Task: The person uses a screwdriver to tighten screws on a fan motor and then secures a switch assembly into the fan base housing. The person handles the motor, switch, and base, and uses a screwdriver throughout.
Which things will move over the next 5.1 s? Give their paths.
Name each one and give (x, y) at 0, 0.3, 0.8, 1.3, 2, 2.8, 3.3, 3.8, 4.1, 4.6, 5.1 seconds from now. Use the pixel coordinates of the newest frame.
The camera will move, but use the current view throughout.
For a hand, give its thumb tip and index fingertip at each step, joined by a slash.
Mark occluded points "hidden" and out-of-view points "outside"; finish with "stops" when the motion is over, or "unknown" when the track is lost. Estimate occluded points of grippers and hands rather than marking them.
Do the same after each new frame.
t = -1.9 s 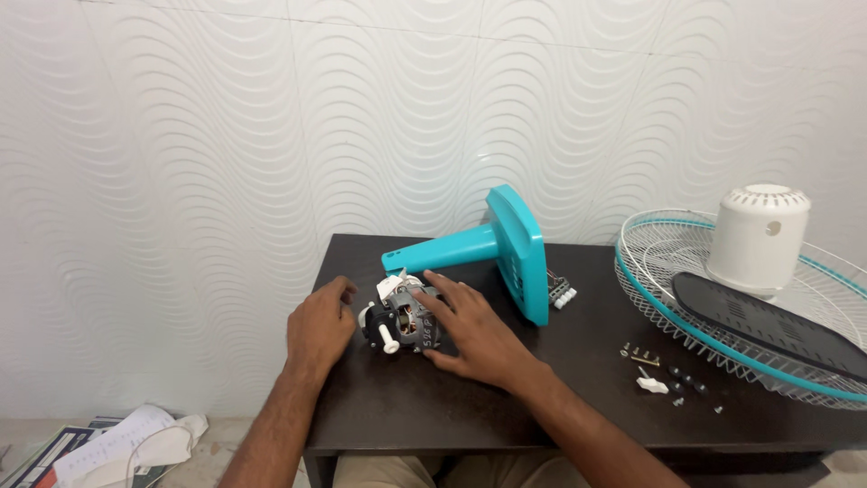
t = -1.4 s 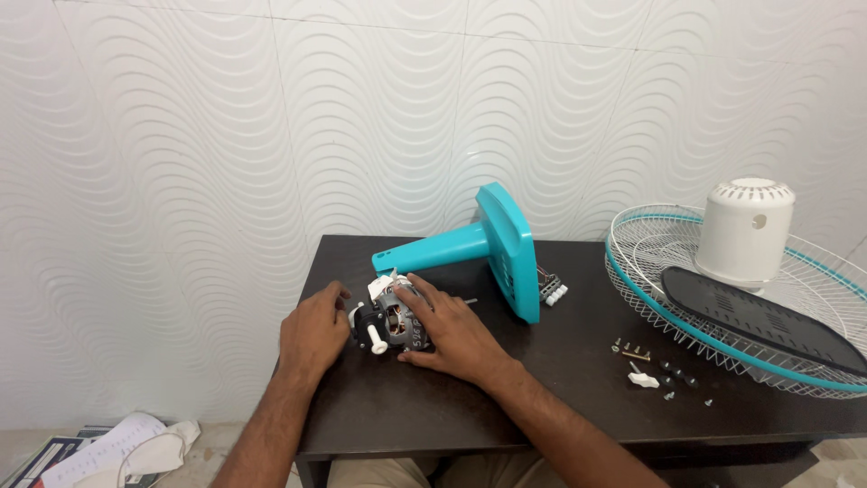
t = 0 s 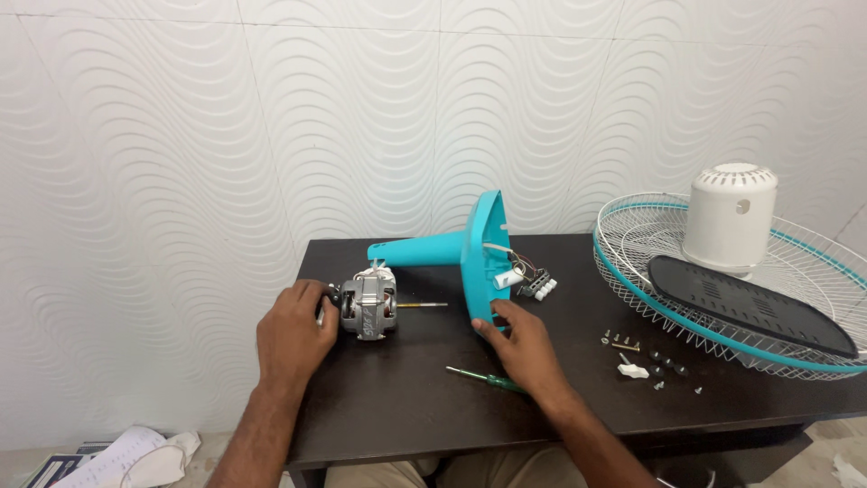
grey metal fan motor: (366, 306) (361, 298) (351, 285) (336, 270) stops
teal fan base housing: (484, 260) (476, 265) (472, 262) (477, 269) (447, 280) (430, 282) stops
push-button switch assembly: (538, 285) (538, 285) (538, 285) (552, 289) (526, 298) (515, 345) (513, 344) (521, 332) (505, 325) (518, 325) (504, 338)
left hand: (327, 299)/(326, 293) (326, 288)/(317, 282) (309, 261)/(307, 261) (412, 272)/(383, 255) (396, 297)/(387, 274) (375, 293)/(365, 273) (367, 286)/(373, 269) (367, 283)/(370, 265) (367, 282)/(371, 263) (370, 282)/(374, 271) (372, 281)/(377, 268)
right hand: (475, 322)/(481, 315) (458, 327)/(462, 318) (438, 330)/(444, 316) (546, 305)/(557, 274) (508, 325)/(524, 299) (501, 374)/(514, 312) (501, 375)/(505, 315) (512, 343)/(522, 310) (511, 326)/(518, 294) (535, 311)/(522, 307) (512, 318)/(492, 313)

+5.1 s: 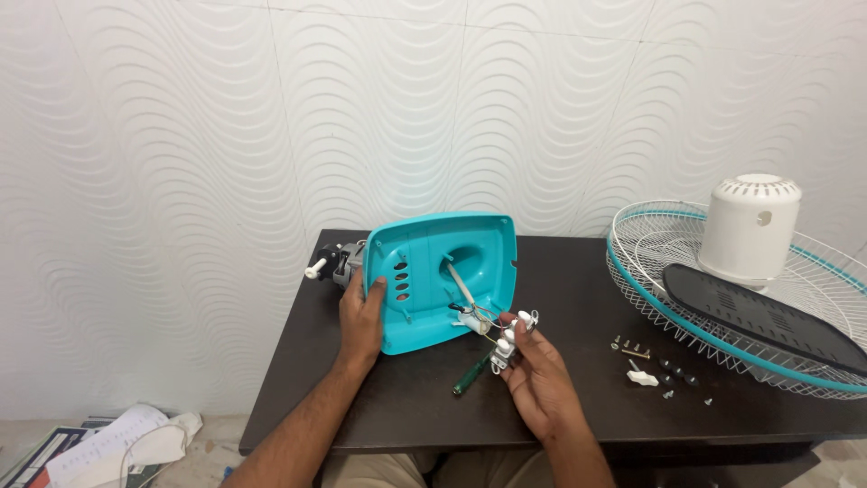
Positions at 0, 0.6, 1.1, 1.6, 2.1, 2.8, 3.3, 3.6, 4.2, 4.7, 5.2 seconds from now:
push-button switch assembly: (512, 340) (528, 327) (508, 293) (476, 290) (425, 291) (408, 277) (405, 275) (407, 277) (405, 284) stops
white cylindrical capacitor: (475, 321) (475, 321) hidden hidden hidden hidden hidden hidden (442, 331) (462, 301) (471, 284)
left hand: (382, 277)/(387, 264) (385, 280)/(382, 273) (390, 280)/(383, 270) (393, 279)/(377, 262) (405, 279)/(379, 264) stops
right hand: (520, 321)/(500, 315) (554, 309)/(521, 304) (522, 287)/(508, 278) (479, 305)/(481, 280) (421, 308)/(435, 279) (409, 293)/(420, 268) (408, 295)/(418, 262) (408, 299)/(420, 263) (452, 343)/(471, 321) (456, 312)/(467, 292) (462, 298)/(476, 275)

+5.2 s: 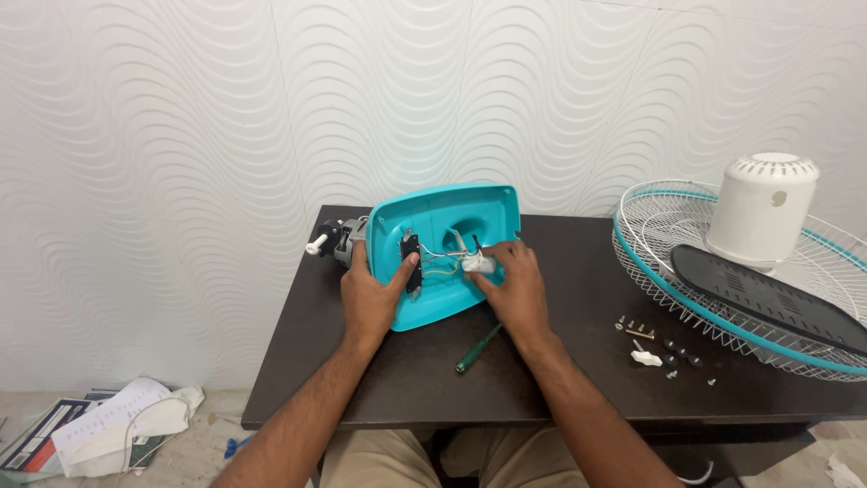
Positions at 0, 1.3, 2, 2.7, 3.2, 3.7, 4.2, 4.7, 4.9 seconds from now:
white cylindrical capacitor: (478, 264) (455, 275) (449, 246) (438, 240) (448, 244) (477, 276) (456, 283) stops
right hand: (468, 278)/(483, 255) (437, 291)/(446, 257) (436, 265)/(458, 222) (426, 251)/(463, 226) (442, 259)/(469, 220) (487, 294)/(498, 245) (490, 291)/(492, 256) (492, 282)/(488, 266) (483, 275)/(481, 259)

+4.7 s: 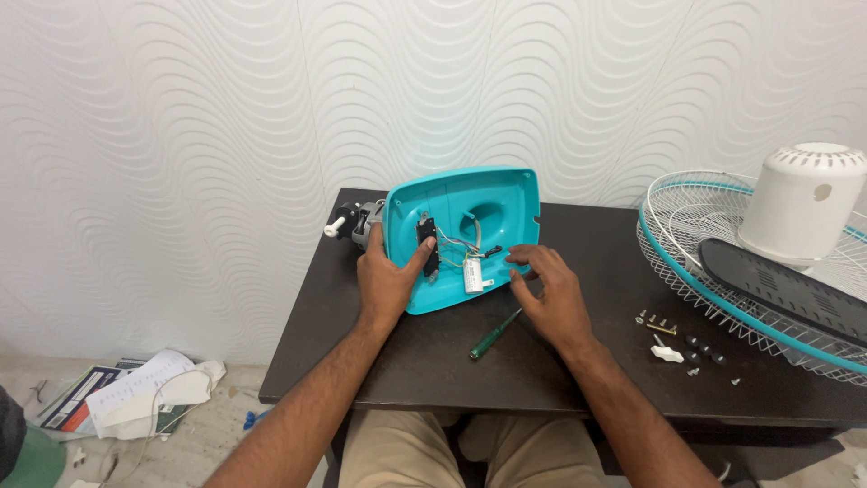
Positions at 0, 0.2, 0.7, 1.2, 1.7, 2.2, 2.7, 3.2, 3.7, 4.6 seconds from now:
small silver screw: (692, 371) (692, 371) (692, 371) (692, 371) (692, 371) (692, 371) (701, 375) (700, 374) (715, 350) (436, 224)
right hand: (512, 273)/(509, 258) (504, 266)/(502, 249) (428, 216)/(424, 207) (436, 223)/(439, 196) (687, 356)/(689, 342) (715, 385)/(719, 369) (708, 378)/(716, 363) (709, 382)/(716, 374) (719, 352)/(723, 342) (437, 227)/(439, 218)

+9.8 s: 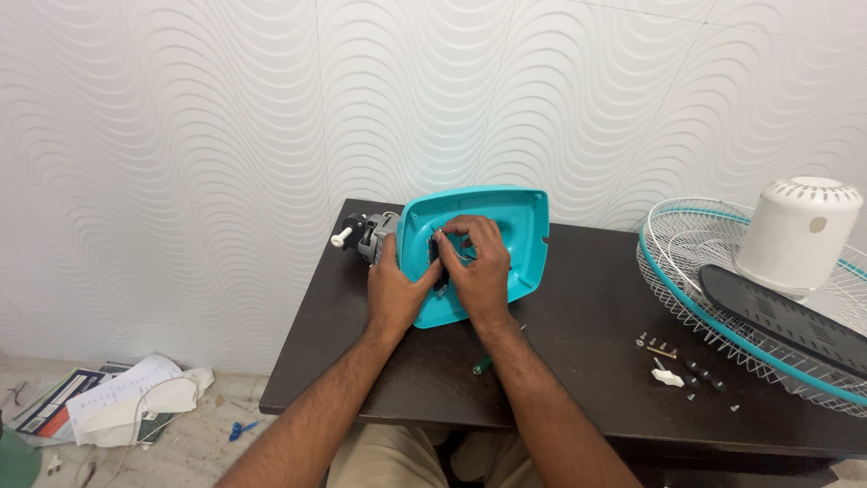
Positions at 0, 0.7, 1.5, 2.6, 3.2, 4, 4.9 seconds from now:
green screwdriver: (484, 365) (484, 365) (484, 365) (484, 365) (510, 355) (475, 263) (453, 253)
right hand: (437, 237)/(446, 230) (437, 239)/(446, 225) (438, 238)/(441, 230) (484, 323)/(493, 317) (500, 361)/(518, 359) (470, 265)/(471, 244) (459, 263)/(456, 246)

